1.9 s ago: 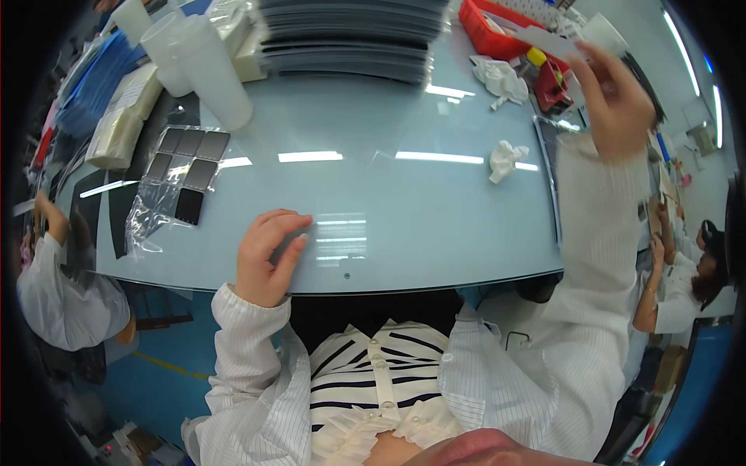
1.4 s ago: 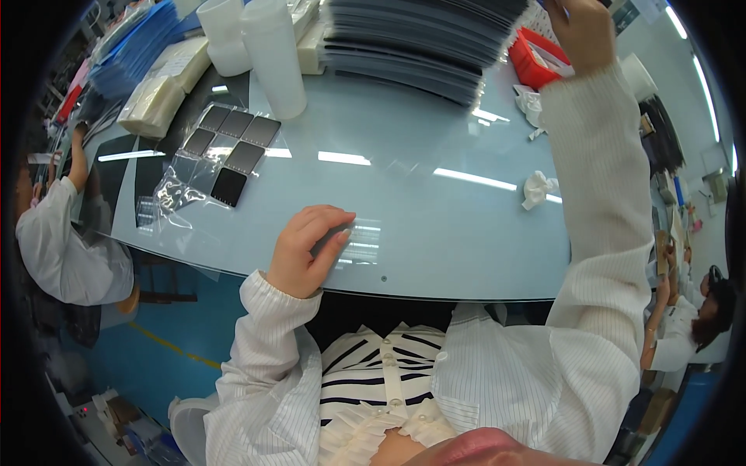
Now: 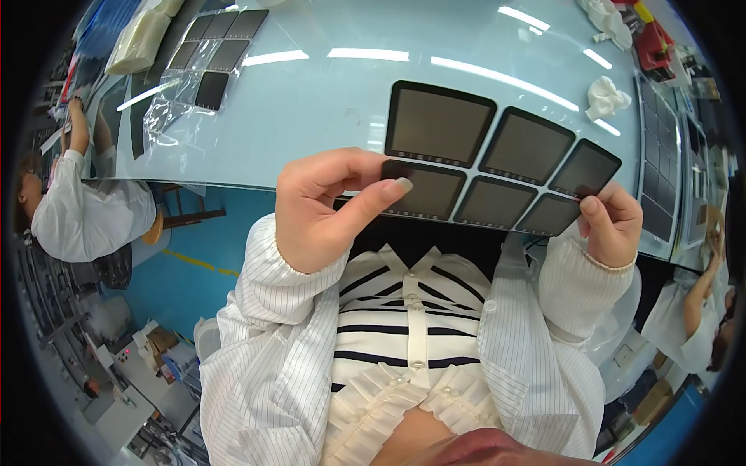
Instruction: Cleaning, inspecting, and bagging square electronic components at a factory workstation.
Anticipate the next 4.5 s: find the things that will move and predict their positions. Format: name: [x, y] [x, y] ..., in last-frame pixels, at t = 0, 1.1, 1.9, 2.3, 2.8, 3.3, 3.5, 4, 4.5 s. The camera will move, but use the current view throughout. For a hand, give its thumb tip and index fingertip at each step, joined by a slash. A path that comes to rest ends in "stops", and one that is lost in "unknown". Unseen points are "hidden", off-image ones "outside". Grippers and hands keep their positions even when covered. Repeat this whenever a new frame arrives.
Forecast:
clear sheet of black square panels: [499, 175] [500, 174] [491, 178] [482, 179] [465, 178] [489, 170] [504, 153] [487, 130] [511, 136]
left hand: [394, 190]/[397, 177] [399, 185]/[386, 181] [366, 181]/[358, 177] [354, 181]/[353, 165] [324, 175]/[318, 178] [342, 177]/[343, 171] [353, 190]/[358, 185] [330, 168]/[344, 151] [363, 186]/[376, 172]
right hand: [584, 200]/[586, 207] [598, 198]/[595, 206] [580, 208]/[584, 218] [571, 210]/[580, 219] [563, 213]/[572, 221] [597, 191]/[600, 185] [635, 177]/[634, 159] [627, 162]/[632, 122] [640, 162]/[642, 128]

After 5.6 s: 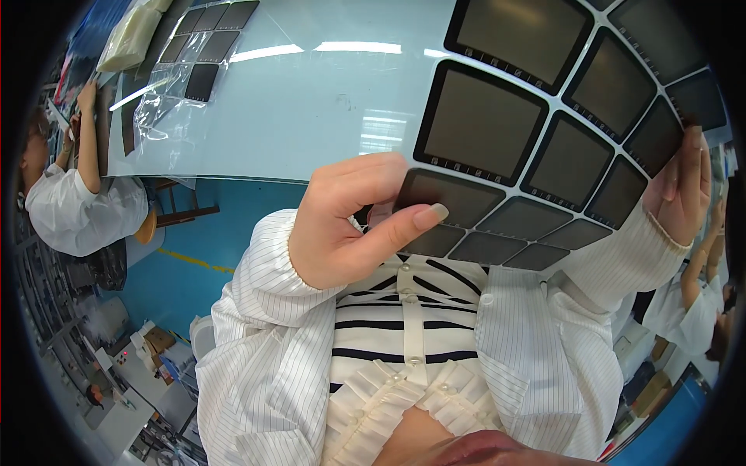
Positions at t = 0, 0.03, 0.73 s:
clear sheet of black square panels: [567, 161] [568, 158] [535, 139]
left hand: [431, 217]/[413, 211] [430, 216]/[415, 210] [395, 202]/[402, 192]
right hand: [693, 140]/[681, 114] [695, 140]/[683, 113] [690, 126]/[673, 92]

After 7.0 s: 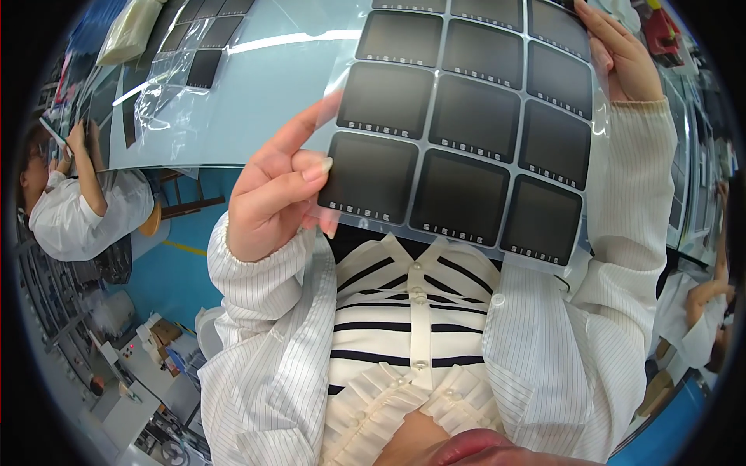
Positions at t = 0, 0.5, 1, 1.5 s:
clear sheet of black square panels: [480, 76] [475, 93] [460, 114] [461, 143]
left hand: [312, 167]/[337, 102] [327, 215]/[353, 146] [323, 241]/[355, 182] [348, 270]/[381, 221]
right hand: [588, 6]/[576, 10] [588, 26]/[563, 19] [569, 32]/[549, 39] [566, 61]/[555, 75]

